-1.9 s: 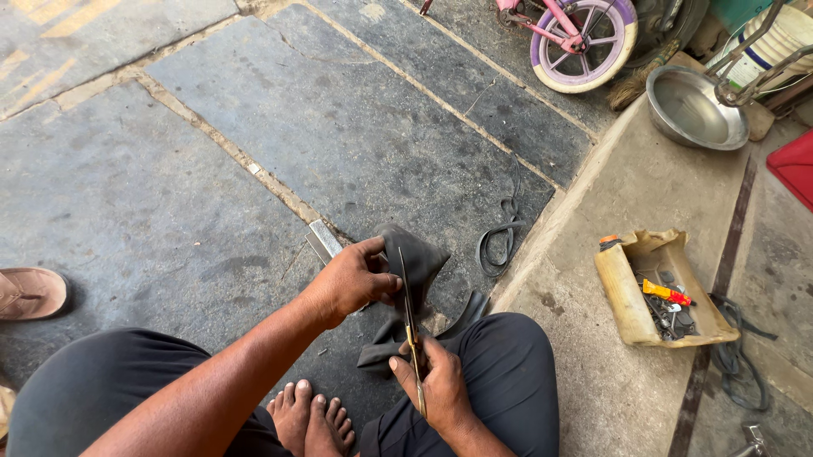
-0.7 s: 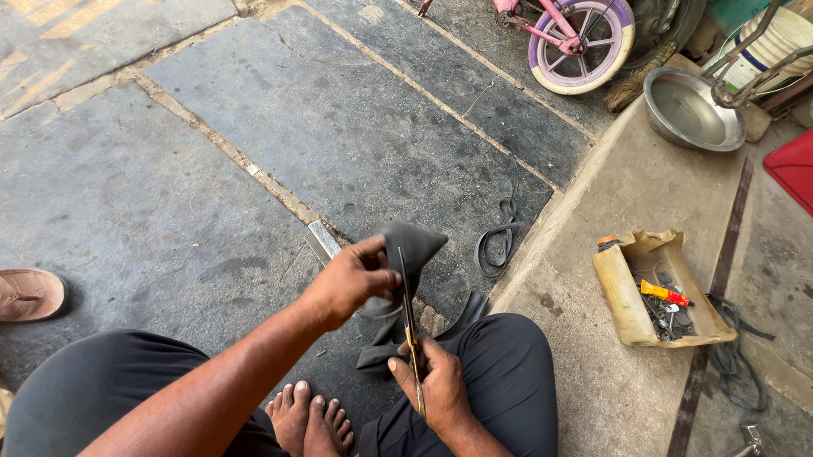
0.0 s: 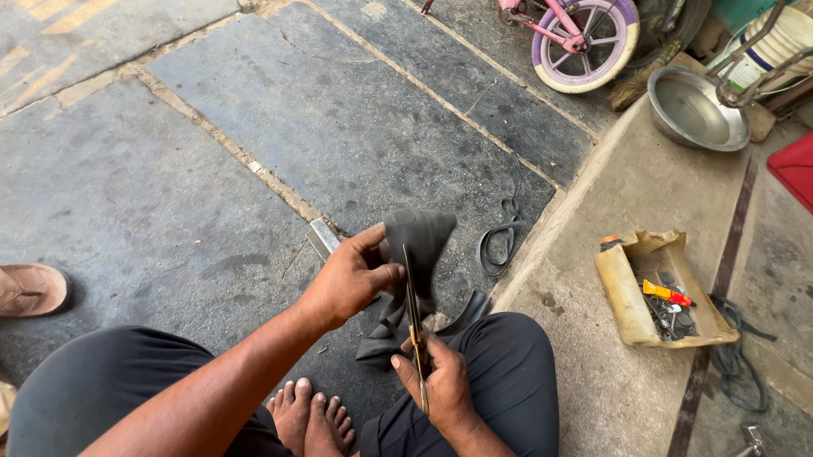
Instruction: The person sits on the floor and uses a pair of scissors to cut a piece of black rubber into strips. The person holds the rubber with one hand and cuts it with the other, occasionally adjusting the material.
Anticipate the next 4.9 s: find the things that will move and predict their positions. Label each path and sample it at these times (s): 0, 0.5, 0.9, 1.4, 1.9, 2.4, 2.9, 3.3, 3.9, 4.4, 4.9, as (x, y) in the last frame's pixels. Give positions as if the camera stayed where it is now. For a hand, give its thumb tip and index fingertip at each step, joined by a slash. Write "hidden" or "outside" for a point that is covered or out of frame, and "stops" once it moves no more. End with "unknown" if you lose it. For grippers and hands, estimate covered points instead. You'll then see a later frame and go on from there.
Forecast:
left hand: (401, 274)/(407, 237) (400, 279)/(402, 233) (402, 281)/(406, 240) (396, 265)/(403, 237) (402, 275)/(406, 242) (407, 286)/(412, 256) (395, 265)/(401, 242) (408, 289)/(409, 244) (400, 270)/(405, 235) (400, 269)/(403, 239) (405, 284)/(401, 265)

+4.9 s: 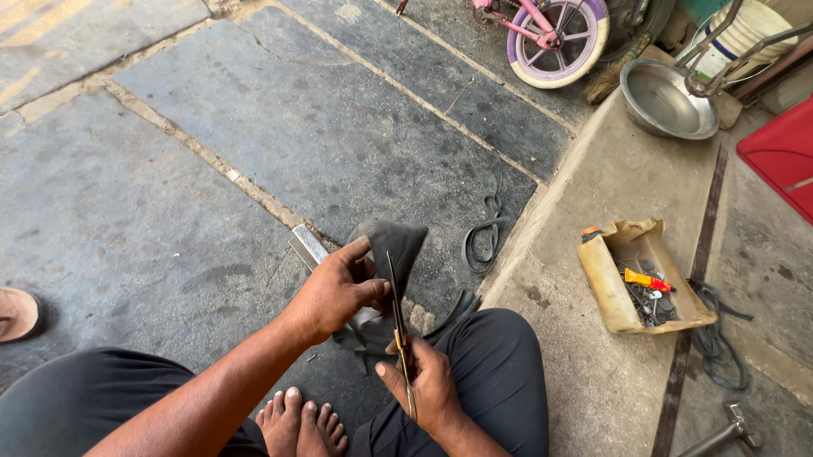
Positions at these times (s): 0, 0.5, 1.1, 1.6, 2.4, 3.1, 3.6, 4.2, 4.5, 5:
left hand: (386, 284)/(382, 265) (380, 266)/(384, 262) (379, 278)/(384, 248) (379, 266)/(386, 244) (376, 268)/(382, 238) (374, 267)/(381, 239) (379, 276)/(385, 245) (383, 282)/(386, 243) (377, 270)/(381, 237) (379, 273)/(381, 239)

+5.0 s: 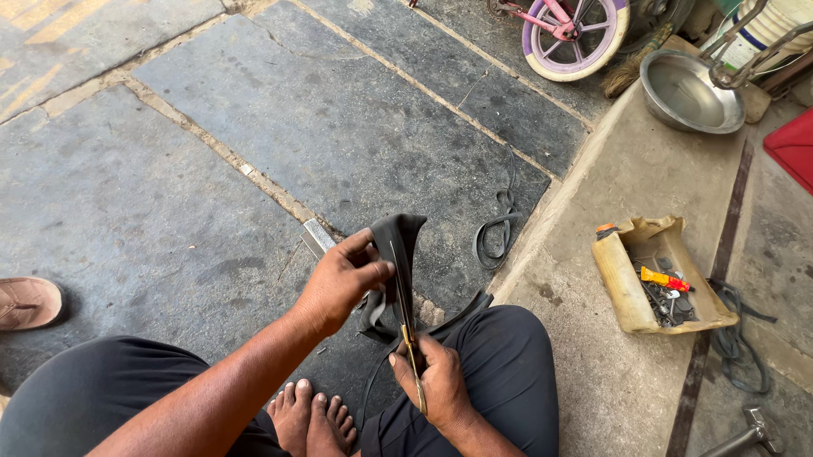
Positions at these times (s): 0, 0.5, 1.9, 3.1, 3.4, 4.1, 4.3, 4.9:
black rubber inner tube piece: (399, 254) (406, 259) (401, 257) (397, 250) (406, 251) (396, 244) (405, 251) (391, 235)
left hand: (388, 269)/(391, 234) (399, 283)/(398, 234) (387, 263)/(396, 248) (382, 254)/(387, 228) (396, 270)/(397, 224) (384, 257)/(388, 220) (394, 273)/(396, 232) (382, 255)/(387, 220)
right hand: (390, 357)/(401, 358) (389, 355)/(401, 351) stops

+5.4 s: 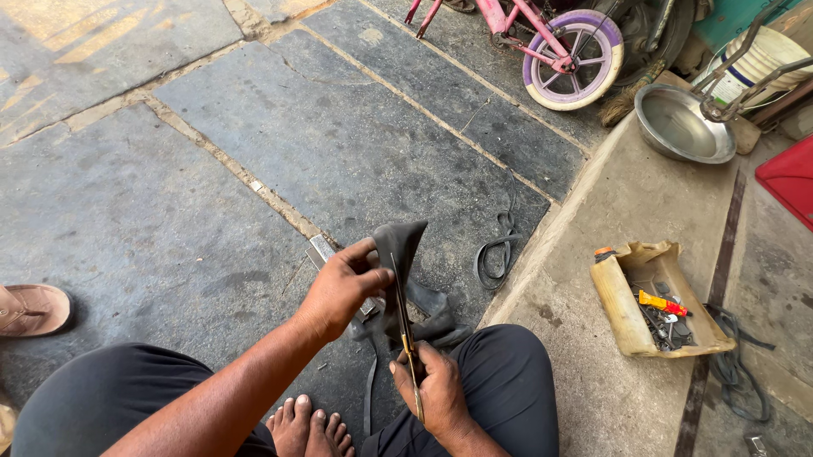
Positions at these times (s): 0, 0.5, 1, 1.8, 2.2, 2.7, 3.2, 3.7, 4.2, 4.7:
brass-handled scissors: (404, 338) (406, 338) (410, 337) (417, 315) (404, 334) stops
black rubber inner tube piece: (399, 260) (406, 268) (397, 231) (399, 273) (400, 264) stops
left hand: (390, 275)/(392, 242) (397, 291)/(396, 247) (390, 274)/(378, 229) (393, 269)/(397, 260) (391, 271)/(397, 266) (391, 270)/(396, 261) (391, 284)/(392, 257) (392, 281)/(395, 265) (395, 289)/(396, 268) (391, 284)/(398, 260)
right hand: (389, 365)/(403, 364) (388, 365)/(401, 360) (391, 359)/(404, 352) (393, 333)/(404, 327) (386, 362)/(397, 356) (388, 365)/(399, 365) stops

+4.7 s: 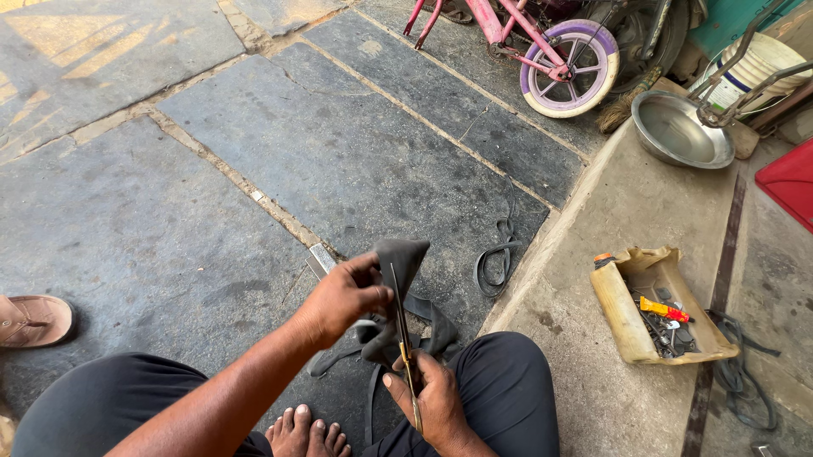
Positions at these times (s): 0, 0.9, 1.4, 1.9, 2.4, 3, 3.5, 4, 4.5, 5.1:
black rubber inner tube piece: (400, 272) (399, 267) (391, 259) (395, 264) (398, 266) (396, 263) (388, 259) (393, 262) (399, 271) (394, 256)
left hand: (388, 290)/(395, 266) (393, 294)/(399, 260) (386, 280)/(393, 255) (390, 285)/(396, 257) (391, 296)/(400, 272) (389, 279)/(392, 276) (384, 275)/(387, 269) (392, 286)/(396, 265) stops

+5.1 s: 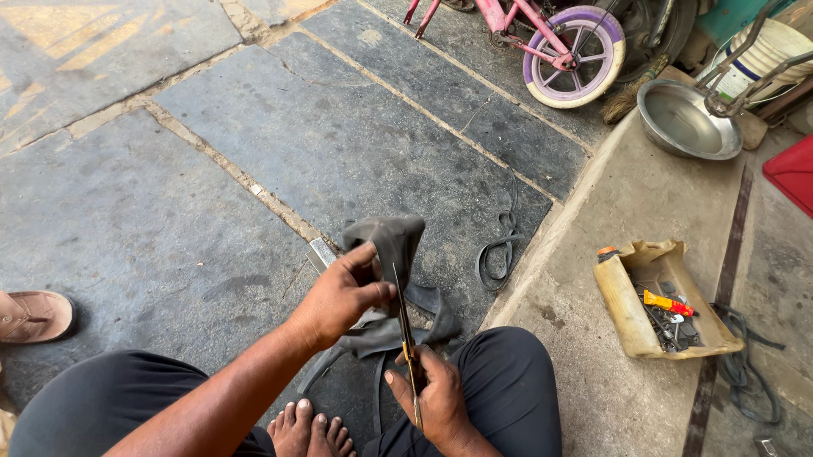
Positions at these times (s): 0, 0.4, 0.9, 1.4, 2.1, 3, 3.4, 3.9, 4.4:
black rubber inner tube piece: (393, 253) (392, 262) (397, 272) (388, 260) (396, 266) (392, 271) (397, 275) (404, 280) (393, 272)
left hand: (390, 287)/(398, 259) (390, 290)/(397, 267) (392, 293)/(397, 275) (380, 280)/(391, 265) (383, 279)/(392, 267) (381, 282)/(391, 262) (385, 294)/(394, 272) (389, 296)/(395, 269) (382, 279)/(392, 261)

